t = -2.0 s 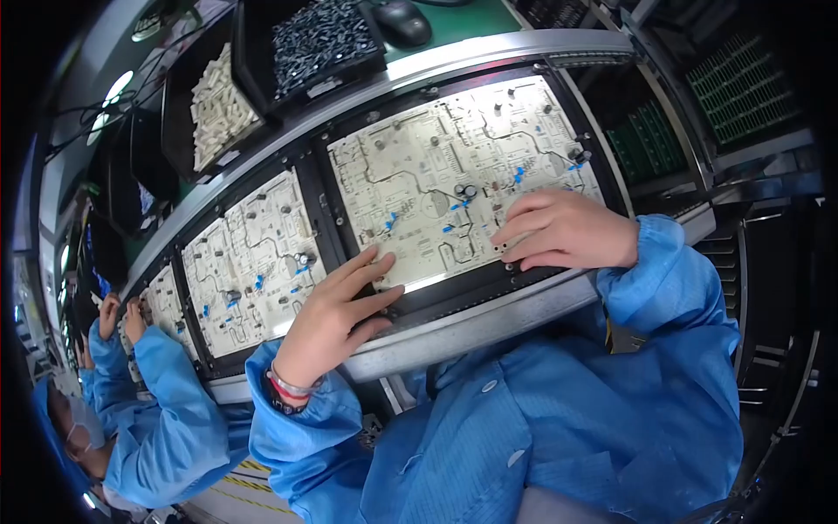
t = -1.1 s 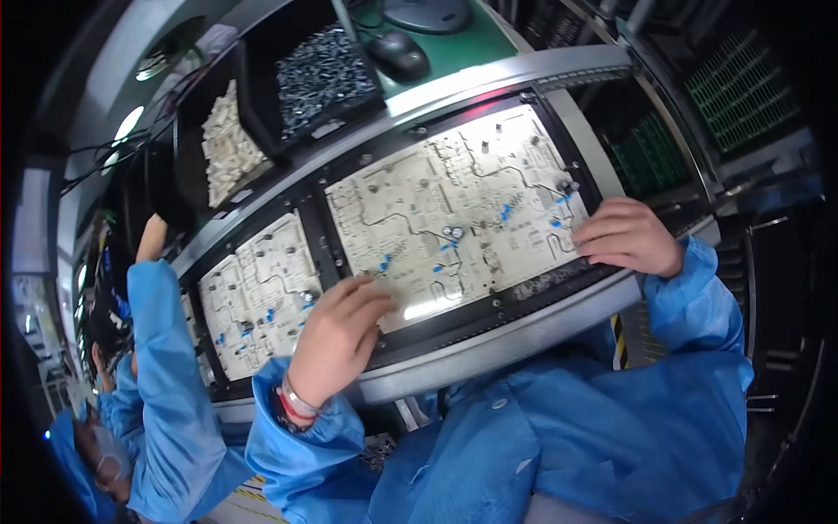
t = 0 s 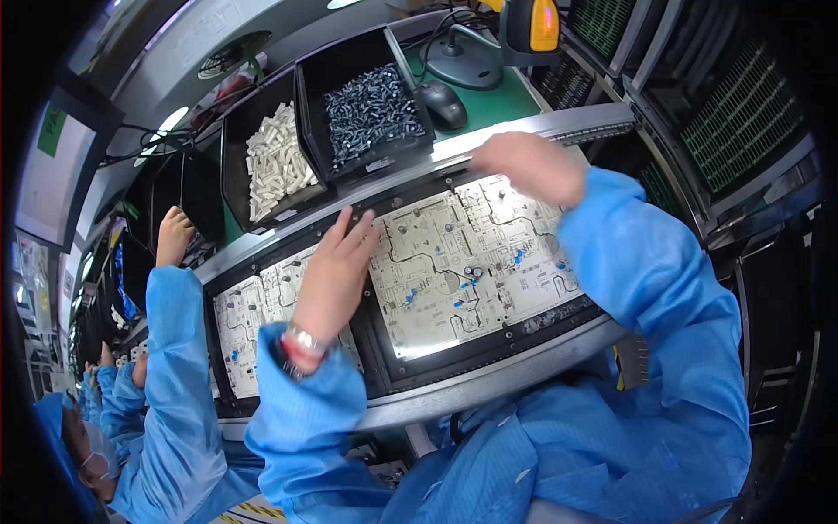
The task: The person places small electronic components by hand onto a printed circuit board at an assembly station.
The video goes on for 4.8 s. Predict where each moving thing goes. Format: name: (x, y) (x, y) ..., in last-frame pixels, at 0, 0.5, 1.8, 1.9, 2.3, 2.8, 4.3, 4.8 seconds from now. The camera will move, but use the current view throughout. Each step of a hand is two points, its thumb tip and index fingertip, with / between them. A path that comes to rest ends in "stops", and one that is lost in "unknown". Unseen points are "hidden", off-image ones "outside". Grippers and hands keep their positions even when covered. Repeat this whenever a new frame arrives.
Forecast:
white pin connector: hidden hidden hidden hidden hidden (333, 229) (459, 232) (464, 239)
small dark capacitor: hidden hidden (366, 122) (366, 122) (432, 282) hidden hidden hidden
left hand: (364, 264)/(380, 229) (545, 515)/(579, 484) (291, 164)/(289, 161) (290, 167)/(288, 163) (286, 145)/(285, 145) (314, 219)/(334, 208) (444, 263)/(439, 231) (449, 265)/(446, 237)
right hand: (499, 174)/(479, 160) (552, 145)/(554, 140) (372, 120)/(369, 115) (372, 125)/(368, 120) (440, 285)/(431, 278) (448, 316)/(437, 312) (408, 116)/(411, 120) (483, 103)/(473, 99)

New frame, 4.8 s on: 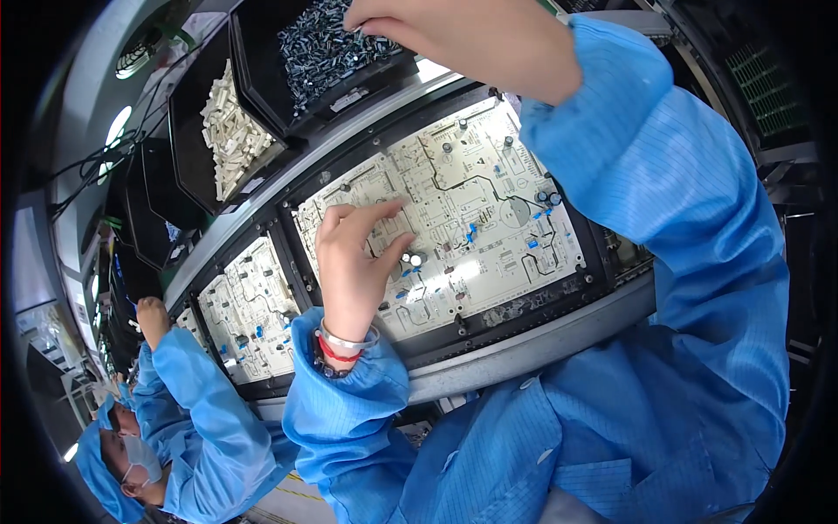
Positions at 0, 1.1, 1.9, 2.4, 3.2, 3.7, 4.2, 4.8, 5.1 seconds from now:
white pin connector: (407, 220) (380, 246) (380, 246) hidden hidden hidden hidden hidden hidden
white pin connector: hidden hidden (244, 135) (357, 158) (493, 177) (482, 184) (476, 188) hidden hidden
small dark capacitor: (351, 30) (474, 256) (488, 274) (488, 274) (488, 274) hidden hidden hidden hidden
left hand: (407, 239)/(397, 207) (262, 144)/(263, 135) (234, 133)/(240, 127) (342, 138)/(352, 133) (486, 184)/(486, 167) (480, 204)/(479, 175) (475, 202)/(475, 170) (392, 215)/(403, 201) (371, 208)/(397, 199)
right hand: (396, 26)/(382, 25) (499, 264)/(485, 258) (540, 234)/(520, 223) (588, 198)/(575, 183) (655, 224)/(646, 206) (653, 222)/(644, 207) (652, 225)/(642, 211) (769, 342)/(766, 330) (738, 490)/(732, 510)

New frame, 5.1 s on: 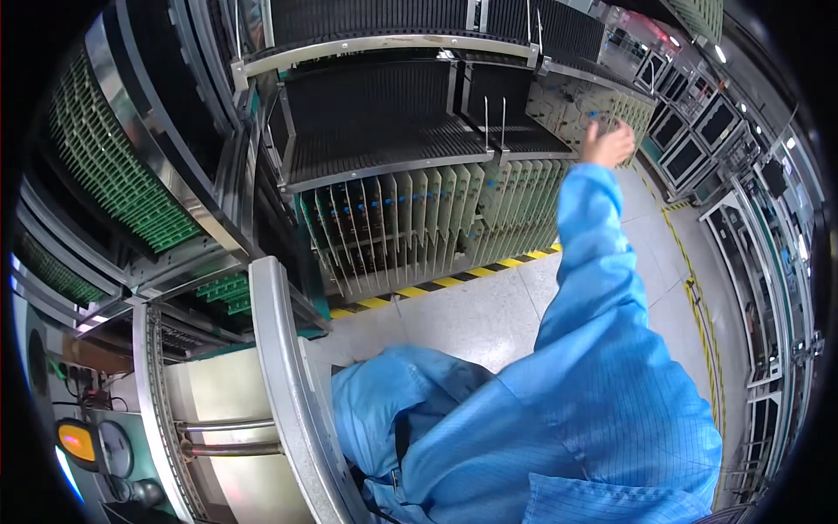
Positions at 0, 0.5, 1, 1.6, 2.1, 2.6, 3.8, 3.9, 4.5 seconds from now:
cream printed circuit board: (574, 113) (570, 112) (600, 165) (218, 426) (208, 382) (195, 373) (134, 409) (130, 412) outside
black board carrier tray: hidden hidden hidden outside outside outside (323, 523) outside outside
left hand: outside outside outside outside outside outside (239, 486)/(182, 476) (245, 500)/(170, 476) unknown
right hand: (593, 123)/(617, 119) (600, 114)/(606, 117) (664, 157)/(659, 144) (204, 334)/(198, 348) (210, 295)/(202, 304) (200, 282)/(190, 319) unknown

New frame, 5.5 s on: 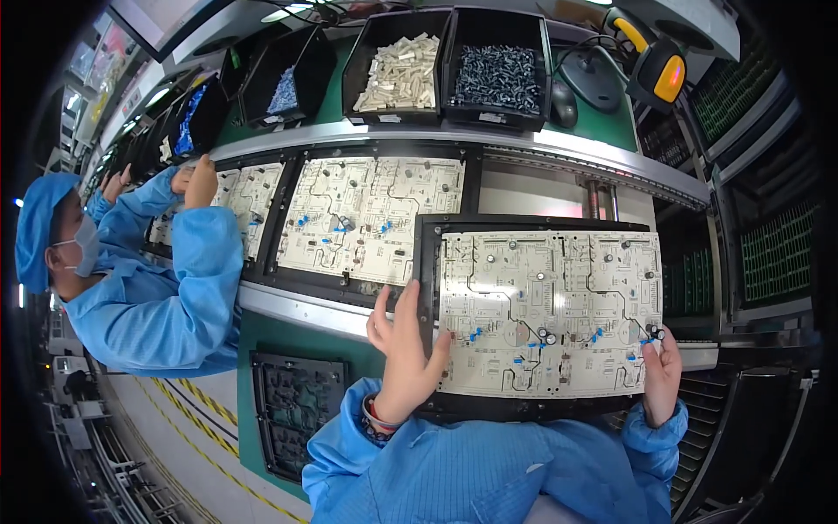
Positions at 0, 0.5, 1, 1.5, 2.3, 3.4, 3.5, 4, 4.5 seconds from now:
cream printed circuit board: (550, 313) (545, 319) (541, 319) (595, 289) (595, 262) (574, 243) stops
black board carrier tray: (543, 316) (539, 320) (538, 321) (597, 287) (596, 263) (570, 248) stops
left hand: (443, 338)/(413, 287) (449, 341)/(413, 288) (444, 343)/(417, 286) (520, 310)/(500, 211) (544, 262)/(539, 190) (532, 300)/(553, 289) (532, 297)/(552, 289) (531, 188)/(554, 171) (533, 189)/(559, 186)
right hand: (644, 345)/(645, 320) (638, 349)/(640, 323) (640, 333)/(660, 292) (693, 278)/(700, 254) (683, 251)/(687, 235) (621, 314)/(624, 296) (660, 317)/(663, 286) (678, 310)/(675, 297) (609, 184)/(608, 176)

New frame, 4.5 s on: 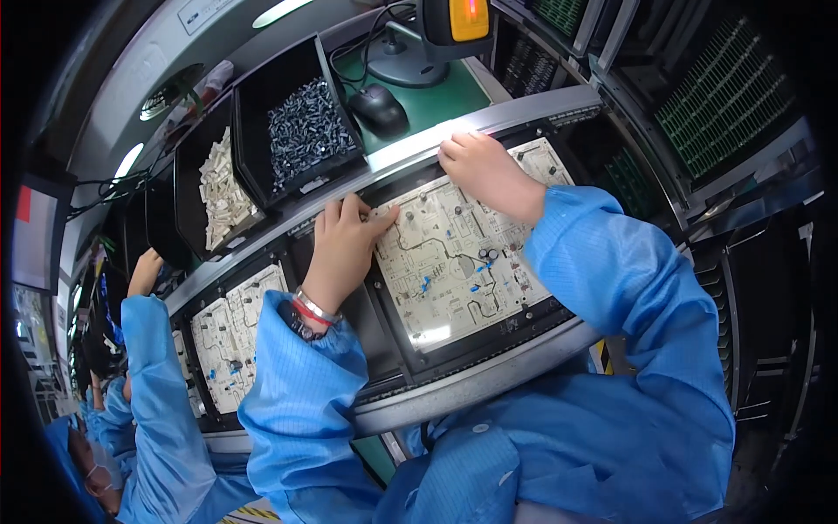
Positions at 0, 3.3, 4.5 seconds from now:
left hand: (372, 233)/(396, 212) outside (218, 213)/(217, 193)
right hand: (458, 166)/(452, 160) (458, 147)/(450, 121) (310, 161)/(282, 149)

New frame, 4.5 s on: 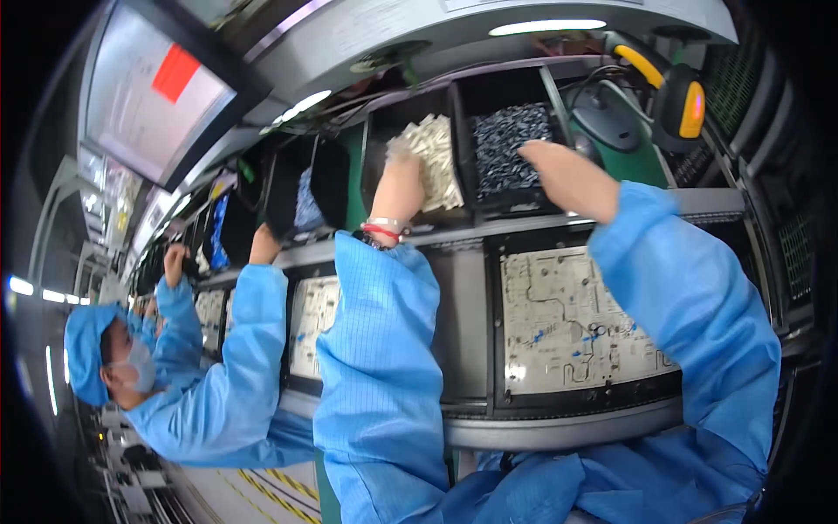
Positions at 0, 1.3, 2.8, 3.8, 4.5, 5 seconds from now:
white pin connector: hidden (520, 281) (548, 306) (591, 299) (581, 299) (581, 299)
small dark capacitor: hidden hidden hidden hidden (632, 194) (647, 257)
left hand: (415, 177)/(420, 158) (504, 284)/(512, 277) (531, 328)/(551, 313) (581, 309)/(597, 291) (570, 307)/(582, 292) (571, 309)/(578, 297)
right hand: (546, 169)/(522, 146) (567, 347)/(546, 338) (567, 166)/(557, 161) (571, 154)/(566, 151) (653, 209)/(648, 203) (658, 266)/(655, 251)

